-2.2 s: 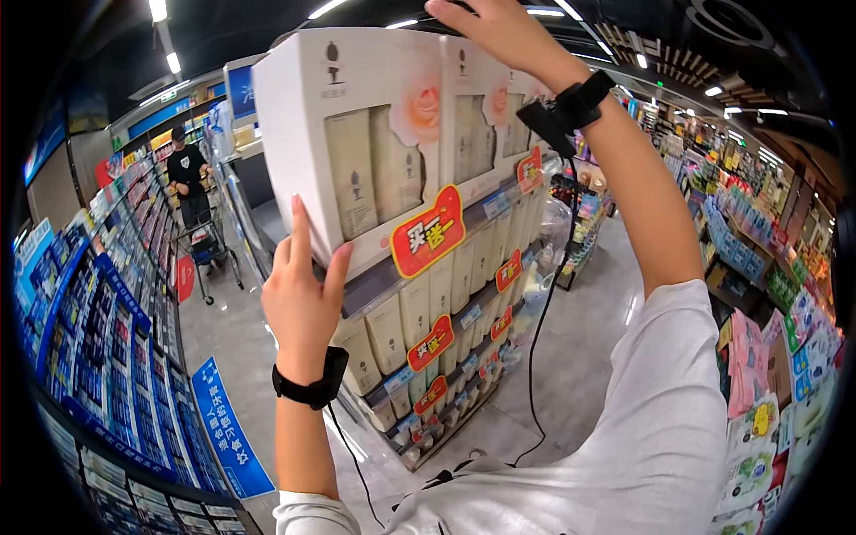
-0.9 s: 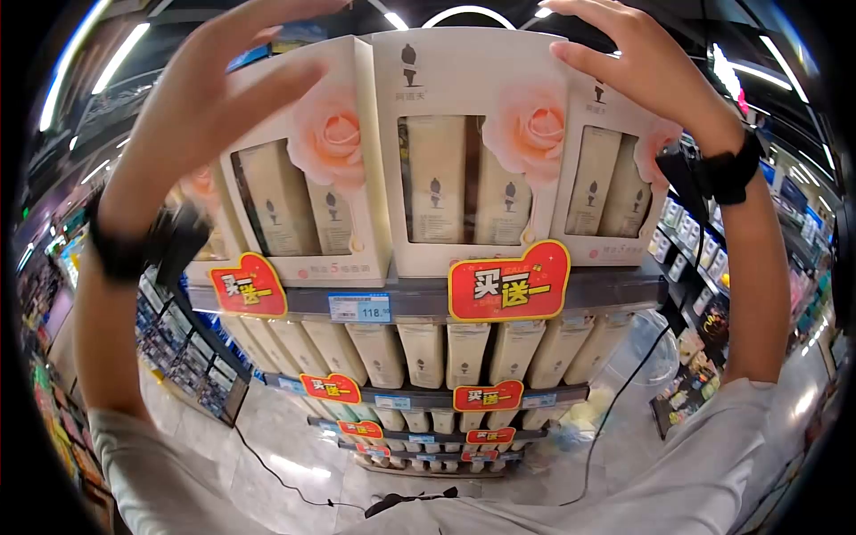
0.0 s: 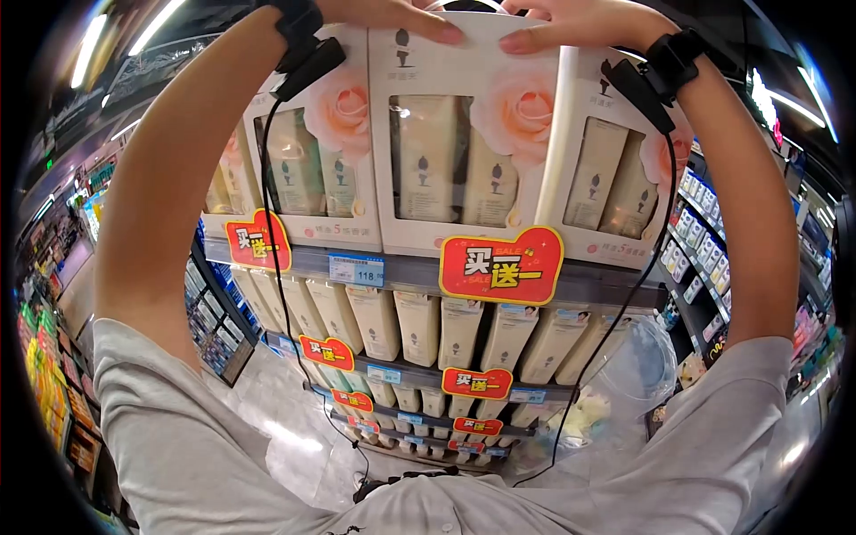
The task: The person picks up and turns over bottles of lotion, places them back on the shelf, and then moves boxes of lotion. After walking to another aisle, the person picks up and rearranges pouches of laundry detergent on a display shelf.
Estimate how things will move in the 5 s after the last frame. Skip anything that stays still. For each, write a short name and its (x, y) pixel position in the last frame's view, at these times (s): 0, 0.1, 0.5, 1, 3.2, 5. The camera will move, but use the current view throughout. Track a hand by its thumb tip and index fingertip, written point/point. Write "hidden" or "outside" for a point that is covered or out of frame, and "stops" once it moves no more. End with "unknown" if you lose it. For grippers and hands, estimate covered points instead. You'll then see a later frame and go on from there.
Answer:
white rose-print gift box of lotion: (615, 160) (615, 160) (619, 161) (614, 162) (670, 182) hidden
left hand: (463, 44)/(442, 42) (459, 43)/(440, 40) (458, 38)/(454, 28) (637, 86)/(599, 49) unknown
right hand: (506, 49)/(510, 34) (505, 48)/(512, 33) (587, 30)/(578, 23) (663, 102)/(650, 73) unknown

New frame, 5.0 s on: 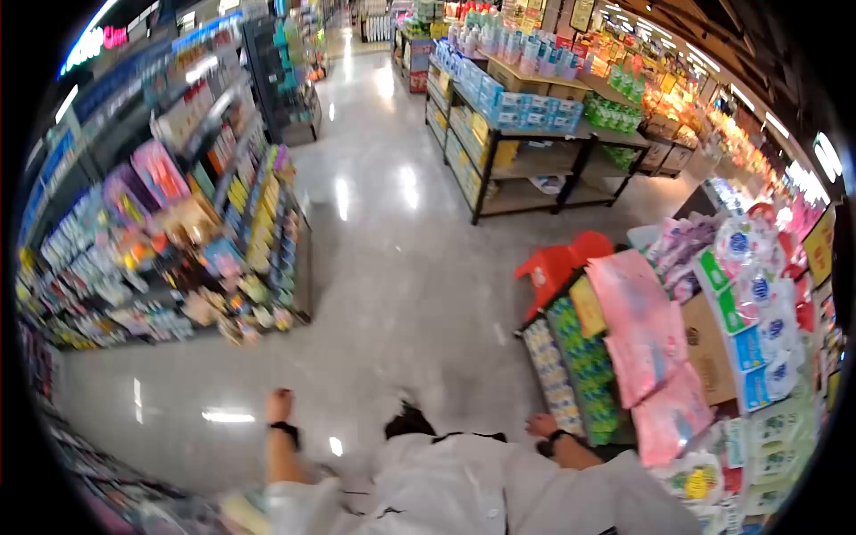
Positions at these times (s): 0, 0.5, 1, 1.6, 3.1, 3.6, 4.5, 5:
left hand: (287, 388)/(290, 389) (366, 265)/(368, 268) (347, 245)/(348, 248) (366, 141)/(368, 145) (385, 60)/(385, 63) (413, 51)/(413, 54) (454, 38)/(454, 38) (451, 30)/(449, 30)
right hand: (524, 418)/(519, 417) (518, 332)/(513, 336) (511, 217)/(508, 222) (469, 177)/(468, 183) (426, 89)/(425, 92) (425, 77)/(424, 80) (442, 39)/(443, 39) (438, 32)/(438, 33)

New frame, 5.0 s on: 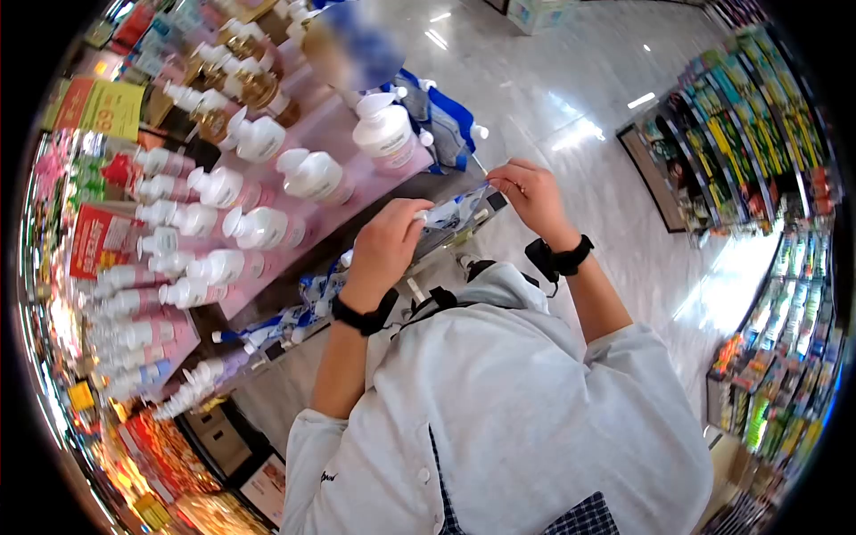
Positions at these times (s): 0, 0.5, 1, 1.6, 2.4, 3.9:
blue and white detergent pouch: (455, 211) (492, 200) (552, 142) (527, 154) (510, 148) (511, 150)
left hand: (420, 219)/(426, 203) (448, 144)/(450, 133) (556, 164)/(547, 153) (503, 148)/(514, 166) (485, 160)/(493, 158) (499, 171)/(503, 166)
right hand: (496, 182)/(492, 179) (535, 179)/(514, 188) (615, 113)/(584, 105) (563, 141)/(539, 137) (537, 116)/(513, 113) (535, 121)/(515, 125)

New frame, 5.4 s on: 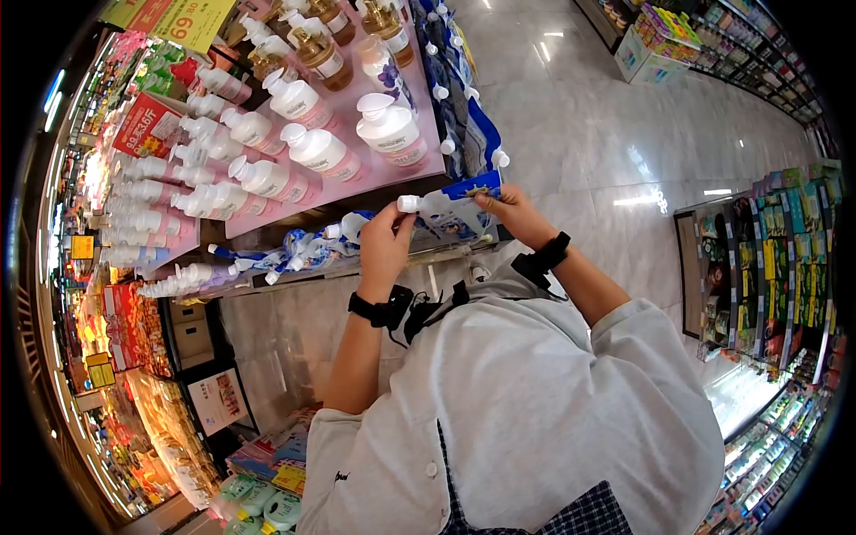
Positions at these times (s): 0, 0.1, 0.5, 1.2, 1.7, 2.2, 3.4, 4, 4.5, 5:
blue and white detergent pouch: (455, 211) (452, 217) (447, 215) (448, 217) (432, 225) stops
blue and white detergent pouch: (348, 233) (348, 233) (348, 233) (348, 233) (371, 237) (362, 244) (333, 239) (314, 221) (317, 232) (314, 293)
left hand: (415, 210)/(410, 199) (417, 212)/(410, 198) (420, 221)/(415, 203) (419, 220)/(417, 205) (340, 233)/(338, 222) (316, 262)/(299, 227) (268, 270)/(280, 263) (249, 257)/(266, 251) (253, 276)/(264, 269) (271, 302)/(290, 273)
right hand: (476, 195)/(464, 197) (473, 202)/(462, 201) (468, 207)/(457, 203) (473, 209)/(464, 199) (353, 240)/(337, 217) (338, 237)/(335, 235) (301, 223)/(319, 219) (273, 283)/(278, 267) (281, 308)/(279, 270) (326, 312)/(292, 286)

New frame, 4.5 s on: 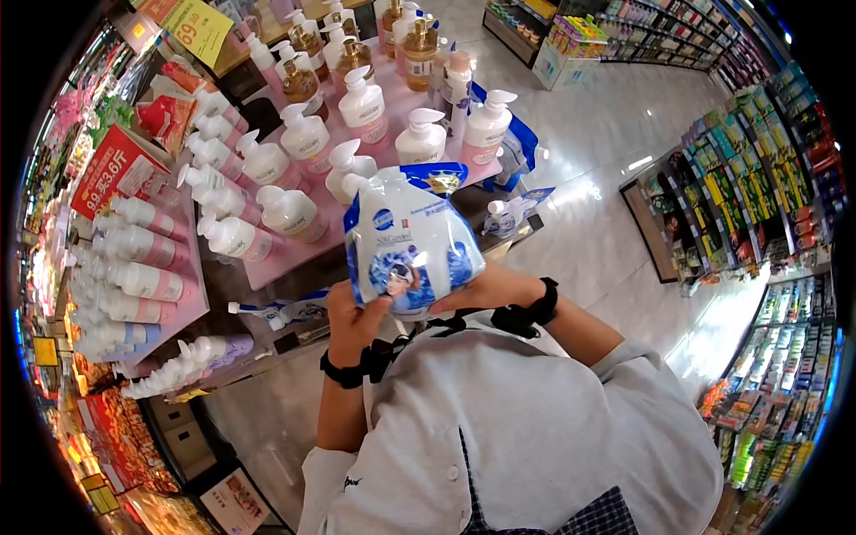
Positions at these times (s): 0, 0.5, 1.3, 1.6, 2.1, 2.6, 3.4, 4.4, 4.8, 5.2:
blue and white detergent pouch: (515, 214) (515, 214) (515, 214) (515, 214) (514, 214) (524, 211) (519, 208) (482, 222) stops
blue and white detergent pouch: (408, 241) (427, 304) (465, 259) (464, 245) (464, 244) (470, 232) (479, 223) (396, 297) (397, 355) (397, 323)
left hand: (383, 284)/(384, 279) (422, 305)/(431, 269) (463, 253)/(465, 242) (450, 246)/(450, 235) (439, 237)/(442, 227) (447, 231)/(450, 218) (466, 223)/(474, 216) (394, 299)/(396, 292) (369, 340)/(360, 323) (376, 322)/(380, 314)
right hand: (434, 309)/(415, 270) (483, 298)/(452, 274) (496, 240)/(497, 229) (492, 226)/(490, 216) (523, 195)/(522, 183) (538, 190)/(533, 187) (536, 191)/(531, 188) (415, 291)/(399, 267) (426, 322)/(422, 315) (425, 311)/(439, 295)

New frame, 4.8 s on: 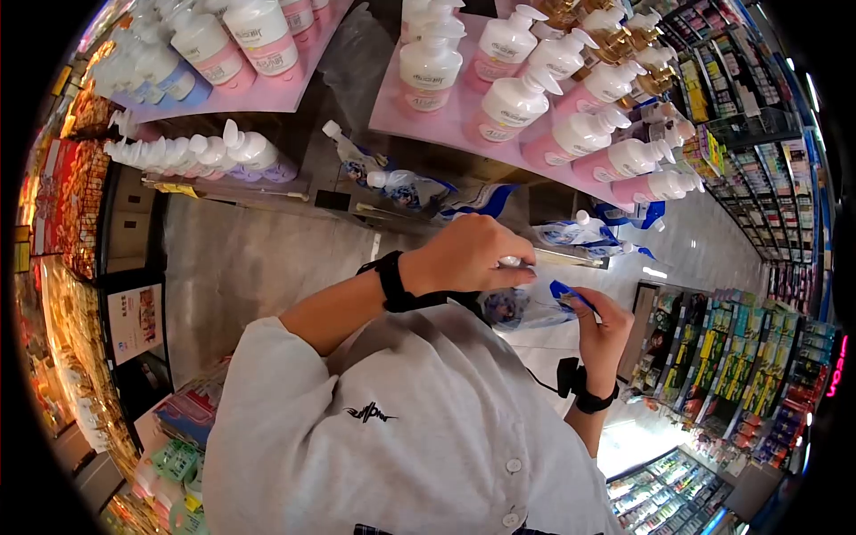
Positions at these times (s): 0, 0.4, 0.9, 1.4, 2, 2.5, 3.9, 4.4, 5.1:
blue and white detergent pouch: (524, 302) (551, 273) (564, 282) (558, 283) (543, 279) (512, 225) (508, 215) (531, 213) (531, 213)
blue and white detergent pouch: (475, 203) (475, 203) (475, 203) (475, 203) (475, 203) (475, 203) (474, 191) (442, 230) (529, 288)
blue and white detergent pouch: (356, 158) (356, 158) (356, 158) (356, 158) (349, 161) (331, 160) stops
blue and white detergent pouch: (412, 190) (412, 190) (412, 190) (412, 190) (412, 190) (418, 194) (385, 189) stops
left hand: (523, 275)/(522, 253) (528, 261)/(521, 253) (508, 273)/(523, 249) (449, 172)/(452, 152) (333, 143)/(334, 139) (415, 173)/(418, 168) (464, 187)/(471, 176) (384, 160)/(392, 142) (474, 280)/(481, 269)
right hand: (574, 293)/(574, 285) (615, 292)/(616, 284) (620, 276)/(627, 264) (593, 299)/(608, 286) (574, 288)/(589, 276) (537, 228)/(550, 214) (533, 218)/(555, 184) (491, 233)/(486, 246) (563, 280)/(577, 259)

